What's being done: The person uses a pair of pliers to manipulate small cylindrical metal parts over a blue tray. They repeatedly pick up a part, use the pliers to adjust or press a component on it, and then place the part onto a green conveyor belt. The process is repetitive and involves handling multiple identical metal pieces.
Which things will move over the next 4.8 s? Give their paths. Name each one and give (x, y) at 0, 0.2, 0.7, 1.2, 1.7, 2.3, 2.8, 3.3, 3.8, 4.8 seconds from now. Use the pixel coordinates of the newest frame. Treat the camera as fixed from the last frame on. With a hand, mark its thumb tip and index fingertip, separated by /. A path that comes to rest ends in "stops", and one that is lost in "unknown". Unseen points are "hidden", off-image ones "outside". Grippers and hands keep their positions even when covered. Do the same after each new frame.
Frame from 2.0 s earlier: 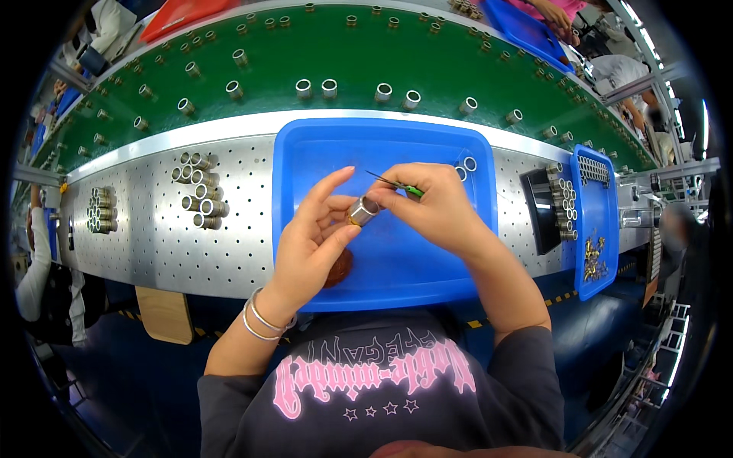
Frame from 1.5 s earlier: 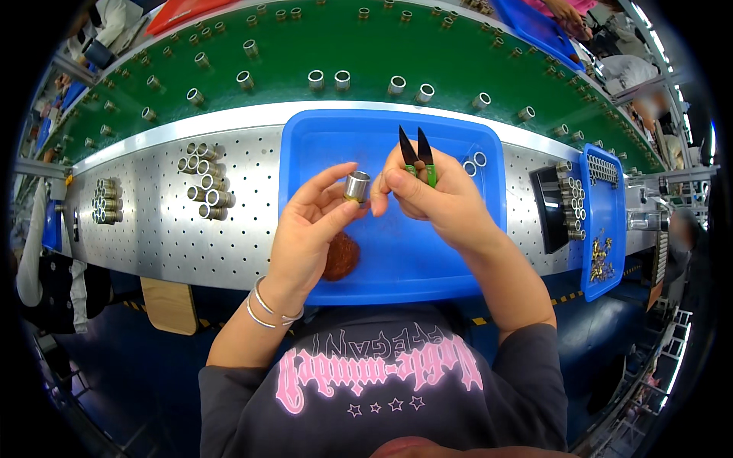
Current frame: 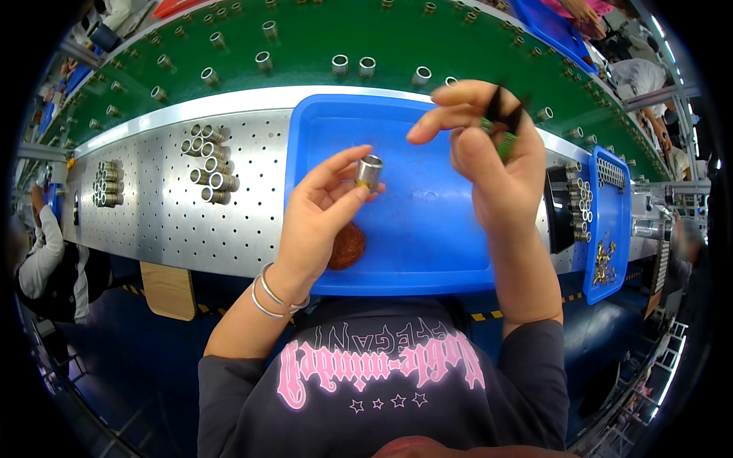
green-handled snips: (500, 124) (400, 171) (392, 176) (393, 178) (392, 181) (422, 165) (418, 174) (422, 183) (454, 153) (397, 176)
silver cylindrical metal part: (368, 173) (349, 164) (352, 162) (354, 164) (359, 165) (364, 166) (365, 166) (367, 174) (363, 166) hidden
left hand: (367, 189)/(367, 151) (347, 179)/(342, 142) (352, 180)/(342, 141) (353, 183)/(343, 144) (357, 179)/(352, 142) (352, 173)/(359, 146) (371, 190)/(364, 145) (365, 190)/(371, 153) (365, 185)/(369, 147) unknown
right hand: (462, 134)/(446, 117) (387, 179)/(386, 157) (388, 181)/(387, 171) (389, 182)/(388, 172) (379, 192)/(380, 173) (395, 171)/(398, 158) (398, 178)/(398, 158) (397, 190)/(404, 167) (419, 154)/(425, 131) (390, 183)/(391, 170)

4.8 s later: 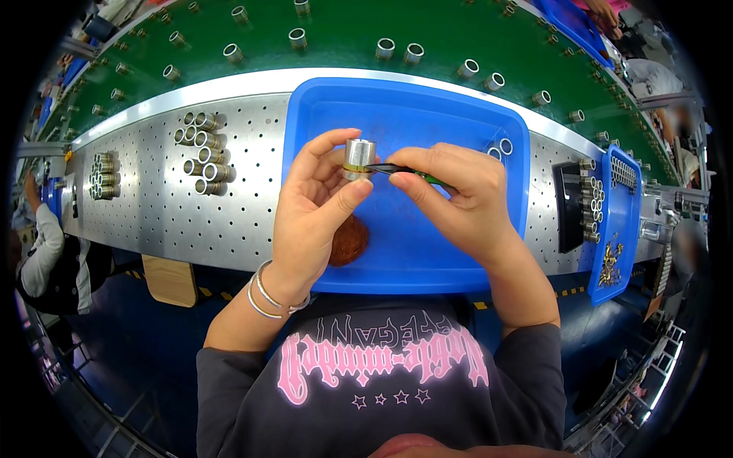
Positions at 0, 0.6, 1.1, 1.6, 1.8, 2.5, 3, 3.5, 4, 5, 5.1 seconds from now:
green-handled snips: (403, 171) (413, 158) (430, 140) (412, 132) (434, 147) (449, 161) (470, 185) (472, 196) (464, 188) (612, 175) (612, 175)
silver cylindrical metal part: hidden (278, 56) (302, 41) stops
silver cylindrical metal part: (302, 6) (302, 6) (311, 5) (392, 93) (400, 123) (400, 186) (363, 160) (371, 159) (380, 169) hidden hidden
right hand: (395, 178)/(397, 165) (393, 173)/(402, 151) (397, 140)/(390, 132) (423, 136)/(400, 102) (417, 144)/(409, 123) (408, 162)/(410, 153) (419, 195)/(423, 195) (424, 198)/(427, 195) (418, 189)/(418, 181) (608, 173)/(611, 173) (605, 173)/(608, 172)

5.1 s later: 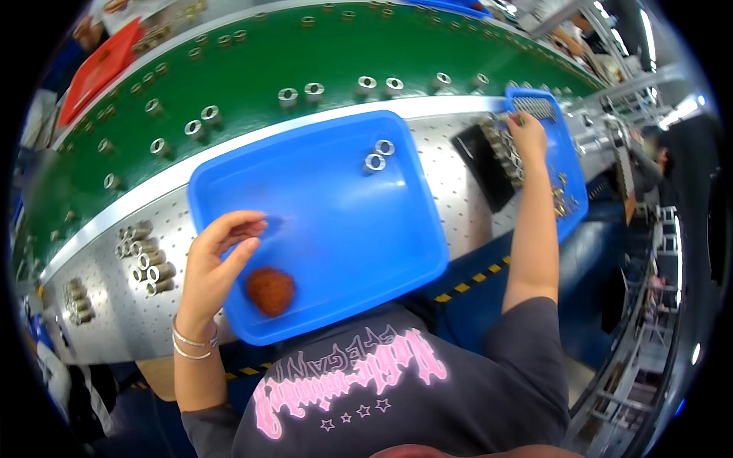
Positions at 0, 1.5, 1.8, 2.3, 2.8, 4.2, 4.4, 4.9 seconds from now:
green-handled snips: (519, 118) (299, 216) (320, 202) (338, 240) (318, 230) (336, 211) (325, 219) (348, 162)
silver cylindrical metal part: (153, 108) hidden (293, 197) (288, 222) (296, 229) (286, 228) (290, 227) (301, 236)
left hand: (253, 241)/(257, 218) (275, 233)/(277, 163) (248, 233)/(255, 204) (277, 270)/(225, 217) (287, 261)/(266, 215) (268, 259)/(264, 219) (275, 258)/(267, 217) (284, 269)/(271, 222)
right hand: (511, 119)/(514, 118) (292, 221)/(273, 212) (293, 215)/(285, 208) (298, 247)/(290, 233) (287, 252)/(288, 245) (300, 229)/(307, 219) (290, 243)/(296, 233) (317, 170)/(318, 176)

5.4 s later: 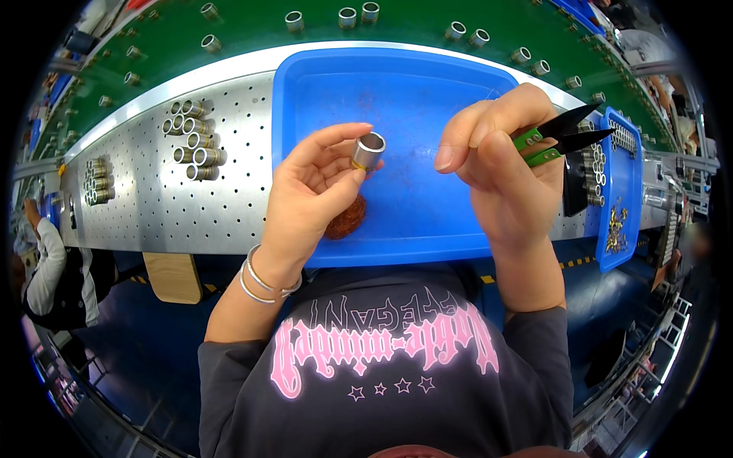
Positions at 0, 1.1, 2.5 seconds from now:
green-handled snips: (552, 137) (398, 149) (420, 139)
silver cylindrical metal part: (368, 152) (354, 137) (366, 132)
left hand: (361, 176)/(365, 127) (354, 155)/(344, 110) (361, 143)/(360, 106)
right hand: (495, 136)/(484, 132) (392, 154)/(392, 140) (393, 152)/(399, 139)

